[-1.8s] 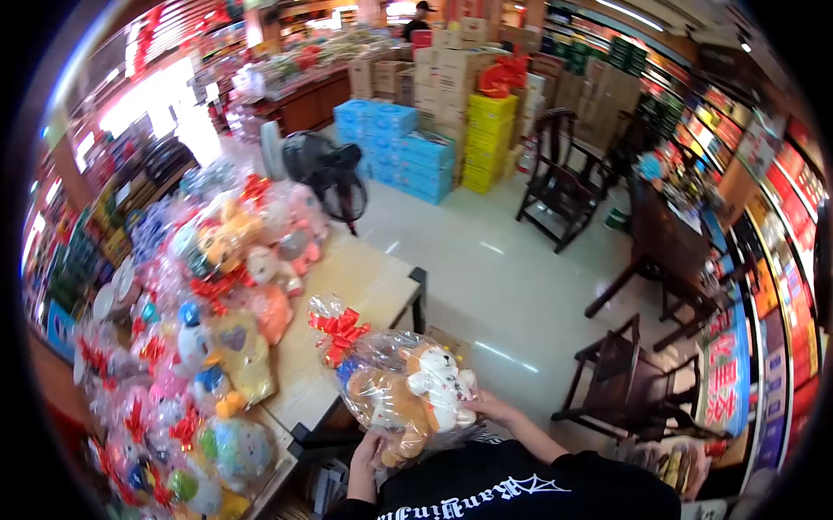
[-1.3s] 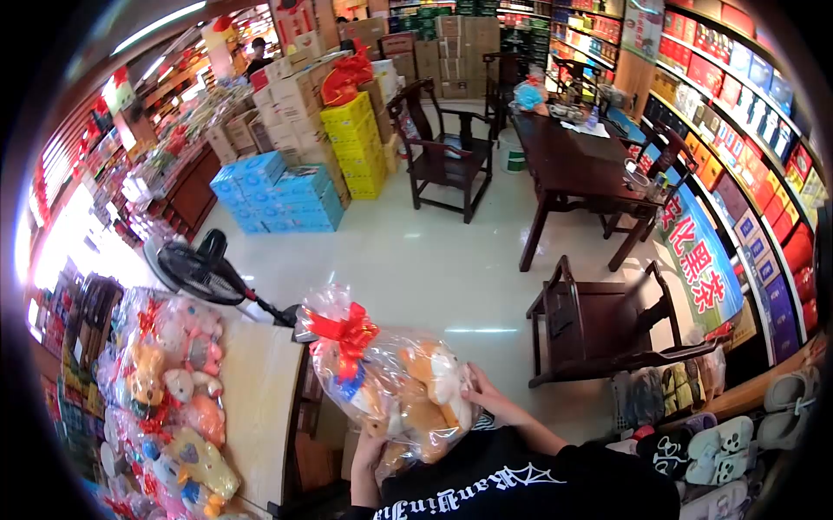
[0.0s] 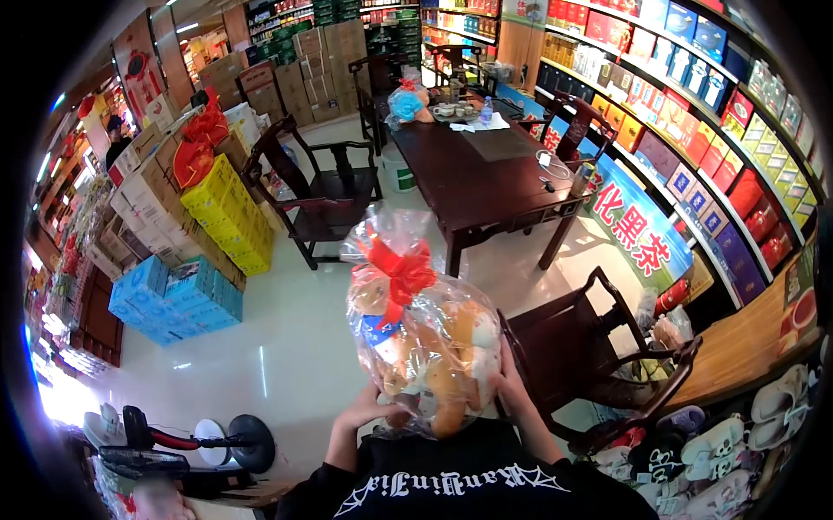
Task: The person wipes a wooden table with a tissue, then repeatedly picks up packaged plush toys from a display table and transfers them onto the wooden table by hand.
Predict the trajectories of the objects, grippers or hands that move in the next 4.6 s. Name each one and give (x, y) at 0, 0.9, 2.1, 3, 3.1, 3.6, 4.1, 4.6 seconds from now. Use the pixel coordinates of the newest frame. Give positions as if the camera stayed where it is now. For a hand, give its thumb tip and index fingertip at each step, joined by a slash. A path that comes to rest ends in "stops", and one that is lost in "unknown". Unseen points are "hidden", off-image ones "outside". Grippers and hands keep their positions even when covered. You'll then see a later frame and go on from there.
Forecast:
bagged brown and white plush toys: (423, 344) (336, 225) (366, 137) (412, 109) (411, 110) (411, 111) (411, 111) hidden
left hand: (402, 412)/(396, 373) (326, 244)/(328, 241) (346, 138)/(345, 138) (398, 104)/(396, 106) (400, 109)/(395, 111) (335, 174)/(323, 185) (353, 255)/(354, 277) (327, 226)/(321, 261)
right hand: (489, 373)/(501, 339) (389, 203)/(393, 185) (389, 138)/(401, 137) (426, 111)/(435, 113) (422, 115)/(432, 119) (385, 141)/(386, 145) (339, 155)/(338, 157) (261, 190)/(260, 206)

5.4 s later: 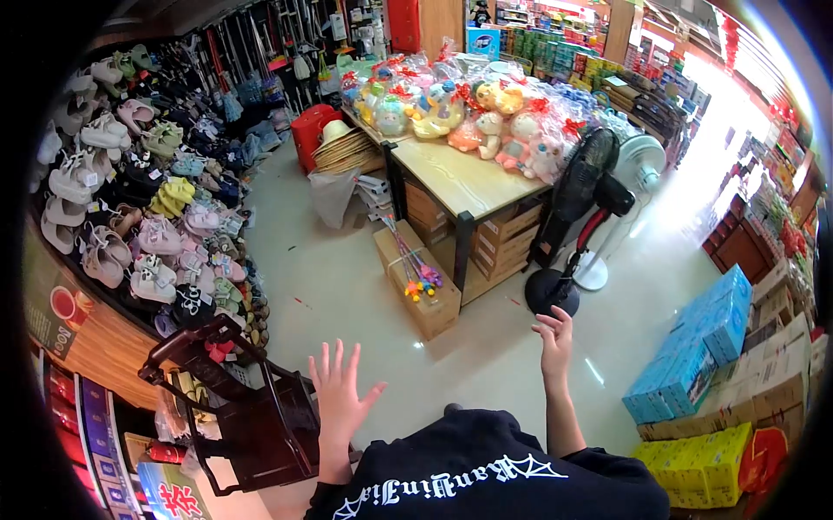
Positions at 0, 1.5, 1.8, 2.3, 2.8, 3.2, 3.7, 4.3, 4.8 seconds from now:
bagged Donald Duck and yellow plush: (436, 110) (436, 110) (436, 110) (436, 110) (437, 111) (436, 109) (388, 140) (292, 201) (252, 245)
left hand: (385, 385)/(351, 346) (285, 195)/(274, 179) (309, 156)/(299, 141) (371, 122)/(375, 107) (425, 99)/(436, 94) (422, 99)/(433, 97) (373, 123)/(393, 127) (308, 179)/(322, 187) (267, 223)/(280, 240)
right hand: (546, 328)/(555, 308) (359, 164)/(378, 155) (375, 128)/(387, 124) (421, 134)/(431, 140) (437, 128)/(440, 137) (436, 127)/(437, 130) (367, 162)/(376, 171) (255, 215)/(257, 231) (233, 240)/(226, 261)

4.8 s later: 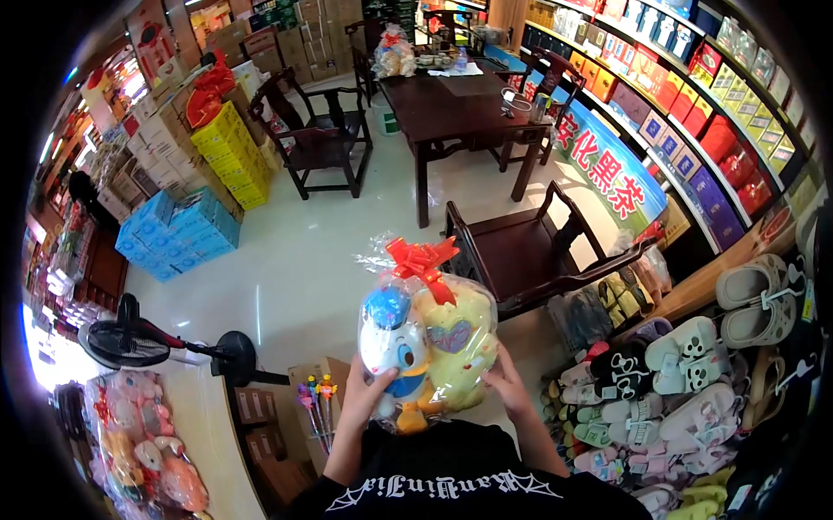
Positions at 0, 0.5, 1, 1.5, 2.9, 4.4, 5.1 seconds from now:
bagged Donald Duck and yellow plush: (427, 344) (321, 249) (274, 222) (325, 134) (277, 101) (295, 84) (368, 59)
left hand: (393, 373)/(377, 347) (269, 273)/(282, 270) (220, 255)/(236, 251) (292, 148)/(291, 156) (248, 109)/(250, 119) (268, 89)/(270, 98) (356, 57)/(353, 60)
right hand: (484, 373)/(492, 338) (383, 283)/(371, 248) (327, 225)/(310, 213) (370, 130)/(361, 122) (301, 86)/(295, 83) (315, 71)/(311, 69) (383, 51)/(390, 49)

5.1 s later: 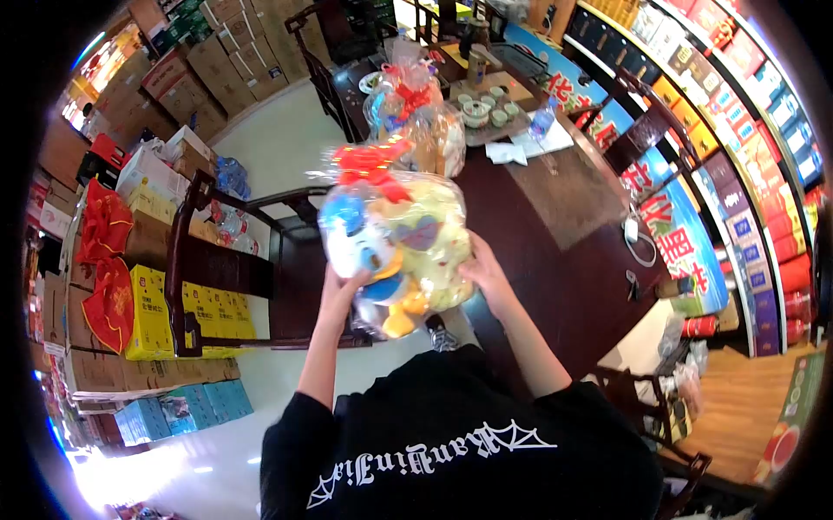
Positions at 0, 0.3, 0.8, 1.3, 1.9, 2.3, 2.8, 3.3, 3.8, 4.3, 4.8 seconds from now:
bagged Donald Duck and yellow plush: (394, 247) (443, 160) (446, 178) stops
left hand: (365, 274)/(351, 254) (423, 182)/(411, 171) (382, 255)/(355, 258) outside outside outside outside outside outside unknown
right hand: (459, 269)/(465, 228) (487, 167)/(489, 154) (479, 185)/(490, 177) (288, 341)/(273, 318) outside outside outside outside outside unknown

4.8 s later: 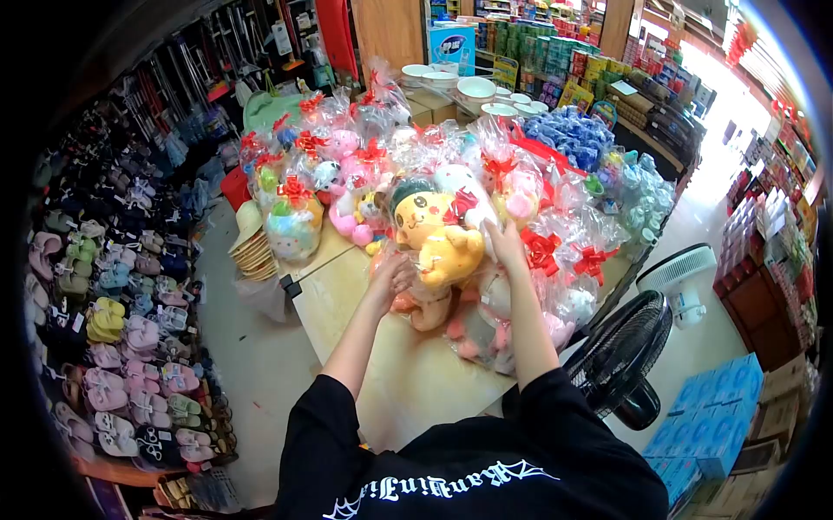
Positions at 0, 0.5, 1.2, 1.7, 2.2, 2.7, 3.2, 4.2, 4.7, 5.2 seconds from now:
bagged Pikachu and white plush: (445, 229) (432, 194) (347, 464) outside outside hidden hidden hidden hidden hidden
left hand: (400, 254)/(407, 258) (398, 234)/(394, 213) (303, 470)/(311, 445) (318, 519)/(337, 499) outside unknown
right hand: (487, 220)/(506, 222) (464, 207)/(484, 203) (370, 503)/(395, 481) outside outside unknown

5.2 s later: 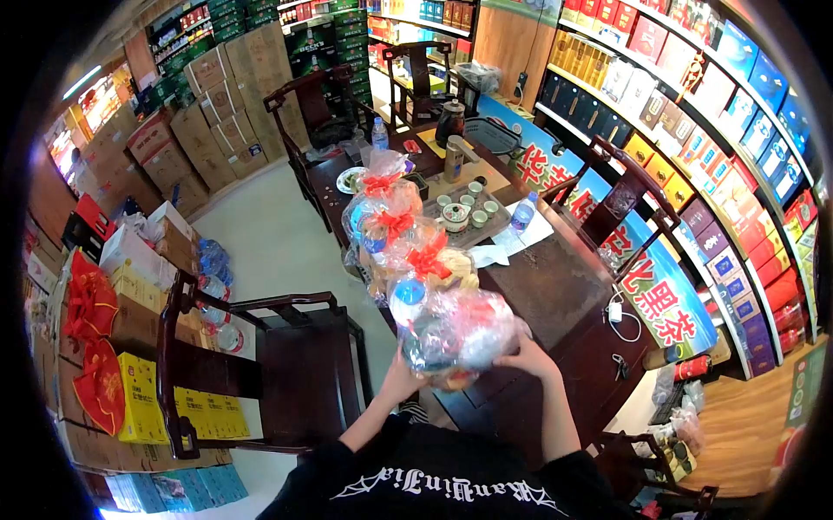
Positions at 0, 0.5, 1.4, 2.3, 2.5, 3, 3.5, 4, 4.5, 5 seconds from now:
left hand: (437, 377)/(417, 336) (423, 372)/(412, 357) (433, 402)/(428, 392) outside outside unknown
right hand: (495, 363)/(507, 321) (468, 360)/(495, 343) (488, 396)/(495, 395) outside outside outside outside unknown

